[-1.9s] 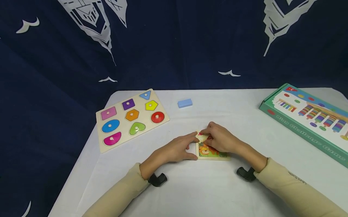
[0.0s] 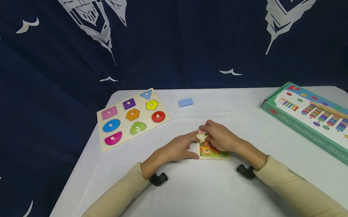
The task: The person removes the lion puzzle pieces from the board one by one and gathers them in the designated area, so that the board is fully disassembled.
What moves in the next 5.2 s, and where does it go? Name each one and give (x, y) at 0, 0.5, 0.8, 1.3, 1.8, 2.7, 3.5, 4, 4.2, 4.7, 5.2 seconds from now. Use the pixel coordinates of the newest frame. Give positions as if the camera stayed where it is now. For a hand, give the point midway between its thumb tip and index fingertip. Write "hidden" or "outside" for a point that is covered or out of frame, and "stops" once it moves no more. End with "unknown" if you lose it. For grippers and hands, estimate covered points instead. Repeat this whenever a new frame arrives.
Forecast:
cream puzzle piece with red logo: (203, 135) (208, 134) (215, 135) (233, 135) (240, 136) hidden (240, 135) stops
right hand: (207, 134) (212, 134) (219, 135) (237, 136) (244, 137) (222, 135) (212, 139) (212, 138) (212, 138) stops

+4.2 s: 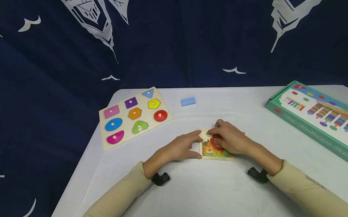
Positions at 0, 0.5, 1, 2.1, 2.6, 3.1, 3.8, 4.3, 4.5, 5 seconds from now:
cream puzzle piece with red mane: (214, 136) (214, 136) (214, 135) (229, 138) (252, 138) (259, 138) stops
right hand: (215, 138) (215, 138) (216, 135) (231, 141) (253, 140) (262, 139) (260, 138) (259, 137) (259, 137) (242, 142)

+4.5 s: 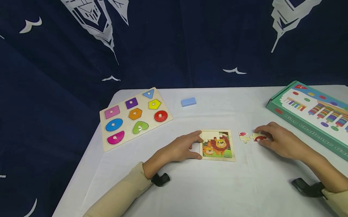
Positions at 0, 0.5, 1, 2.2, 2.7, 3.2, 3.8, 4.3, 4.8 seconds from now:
right hand: (260, 138) (242, 142) (226, 144) (225, 144) (224, 141) (224, 136) stops

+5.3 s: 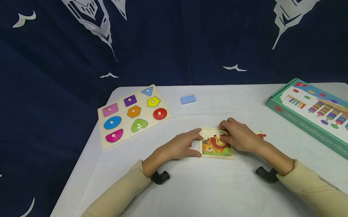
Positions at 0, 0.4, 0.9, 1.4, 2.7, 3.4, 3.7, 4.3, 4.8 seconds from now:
puzzle piece with dark green corner: (225, 133) (225, 133) (226, 133) (230, 133) (261, 135) (273, 134) stops
right hand: (223, 135) (223, 135) (225, 134) (227, 133) (258, 138) (272, 137) (270, 136) (270, 136) (259, 138)

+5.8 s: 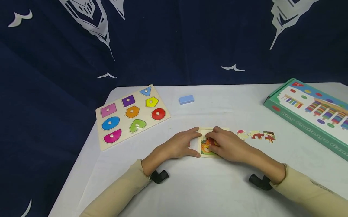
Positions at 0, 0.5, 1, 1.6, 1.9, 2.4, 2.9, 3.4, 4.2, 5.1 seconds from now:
puzzle piece with leaves and orange cub: (205, 142) (205, 142) (205, 140) (205, 140) (205, 140) (208, 139) (214, 140) (228, 143) (245, 144) (246, 146)
right hand: (211, 144) (209, 144) (210, 143) (210, 142) (209, 142) (212, 140) (217, 141) (226, 143) (246, 145) (247, 146)

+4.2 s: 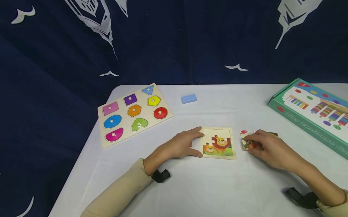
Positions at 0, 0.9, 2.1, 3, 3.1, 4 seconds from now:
right hand: (250, 146) (250, 147) (220, 141) (217, 144) stops

